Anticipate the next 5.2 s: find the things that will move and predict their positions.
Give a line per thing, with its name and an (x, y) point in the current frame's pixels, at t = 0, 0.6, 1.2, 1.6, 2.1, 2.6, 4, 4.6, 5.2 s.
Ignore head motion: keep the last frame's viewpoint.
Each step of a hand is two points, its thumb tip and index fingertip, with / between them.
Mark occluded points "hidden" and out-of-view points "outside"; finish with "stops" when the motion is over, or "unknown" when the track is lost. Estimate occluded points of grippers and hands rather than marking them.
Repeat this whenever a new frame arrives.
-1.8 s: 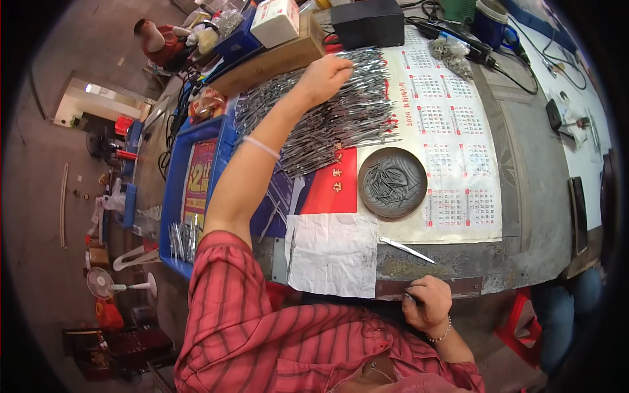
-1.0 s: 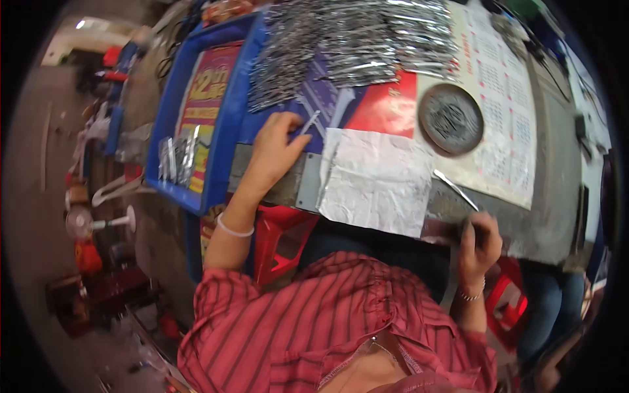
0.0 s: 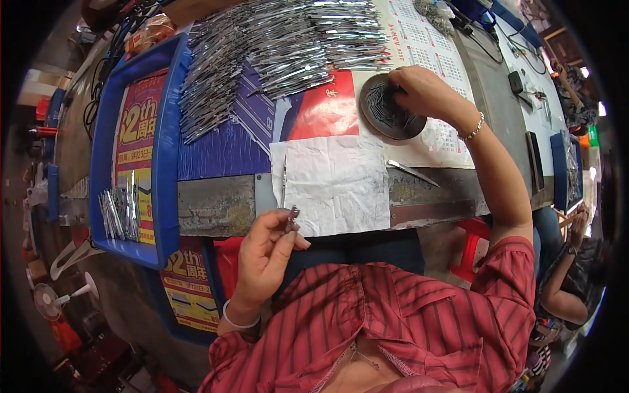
slim silver metal handle: (292, 217) (348, 234) (353, 238) (351, 235) (359, 247) stops
left hand: (291, 236)/(290, 214) (341, 239)/(344, 226) (345, 248)/(347, 234) (343, 241)/(344, 232) (349, 257)/(349, 243) (341, 252)/(344, 239) (352, 248)/(349, 236) (357, 249)/(350, 241) (355, 252)/(347, 245)
right hand: (400, 95)/(398, 88) (401, 203)/(394, 193) (382, 230)/(373, 215) (378, 229)/(370, 213) (381, 242)/(378, 228) (369, 241)/(373, 230) (377, 223)/(377, 221) (371, 224)/(373, 226) (363, 239)/(373, 234)

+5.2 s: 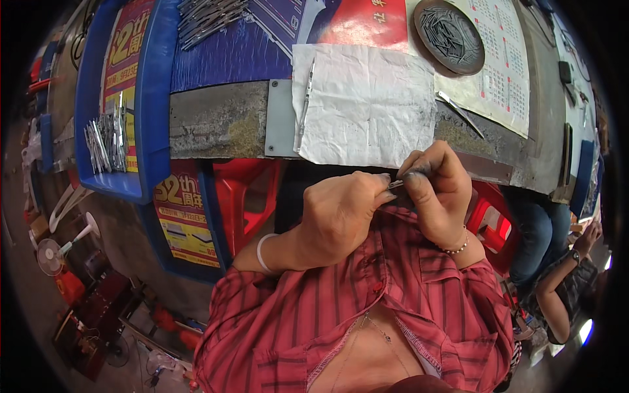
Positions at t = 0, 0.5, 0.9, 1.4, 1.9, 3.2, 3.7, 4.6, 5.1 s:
slim silver metal handle: (394, 184) (396, 179) (396, 182) (410, 163) outside hidden hidden hidden hidden
bunch of silver metal handles: hidden hidden hidden hidden hidden hidden (119, 125) (134, 100) (108, 109)
left hand: (388, 193)/(382, 183) (379, 188)/(378, 177) (381, 192)/(381, 181) (393, 178)/(395, 165) outside (176, 156)/(172, 147) (124, 139)/(118, 139) (140, 125)/(128, 113) (113, 123)/(103, 112)
right hand: (405, 179)/(415, 174) (422, 169)/(421, 169) (411, 174)/(411, 176) (429, 154)/(424, 156) (452, 164)/(459, 160) (473, 146)/(468, 143) (477, 136)/(473, 136) (466, 140)/(464, 139) (456, 142)/(456, 140)

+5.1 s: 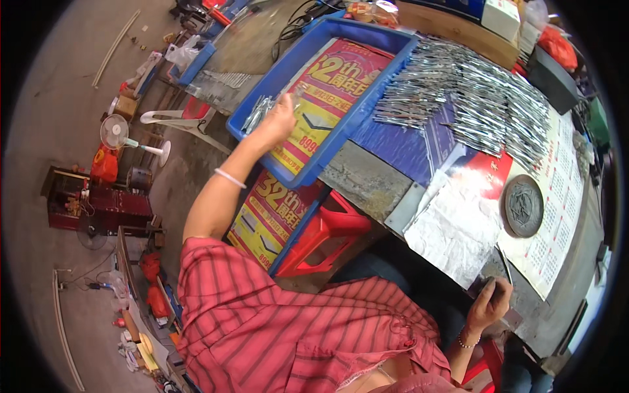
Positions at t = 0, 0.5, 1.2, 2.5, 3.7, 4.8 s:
bunch of silver metal handles: (293, 101) (408, 162) (400, 169) (385, 165) stops
slim silver metal handle: hidden hidden hidden (341, 152) (429, 269) (445, 276)
left hand: (289, 114)/(287, 99) (379, 166)/(394, 148) (380, 182)/(385, 170) (346, 169)/(348, 159) (424, 269)/(431, 263) (430, 280)/(435, 271)
right hand: (494, 283)/(494, 281) (491, 279)/(491, 280) (492, 279)/(493, 280) (546, 241)/(547, 240) (528, 237)/(532, 223) (465, 270)/(465, 267)

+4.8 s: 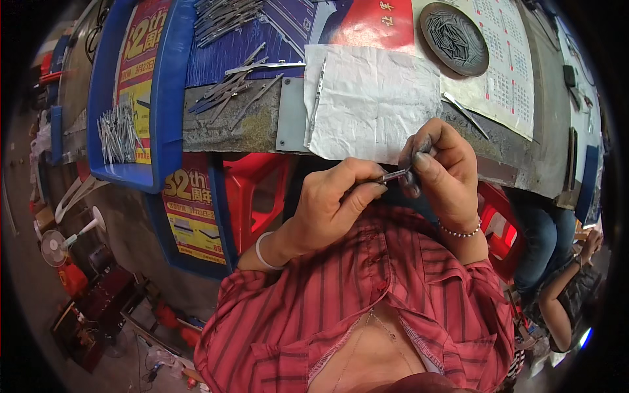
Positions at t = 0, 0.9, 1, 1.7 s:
slim silver metal handle: (393, 176) (384, 173) (384, 173) (373, 162)
left hand: (377, 189)/(376, 175) (358, 193)/(363, 169) (358, 193)/(363, 168) (350, 181)/(352, 162)
right hand: (418, 159)/(415, 152) (404, 161)/(400, 163) (404, 161)/(399, 162) (389, 153)/(387, 157)

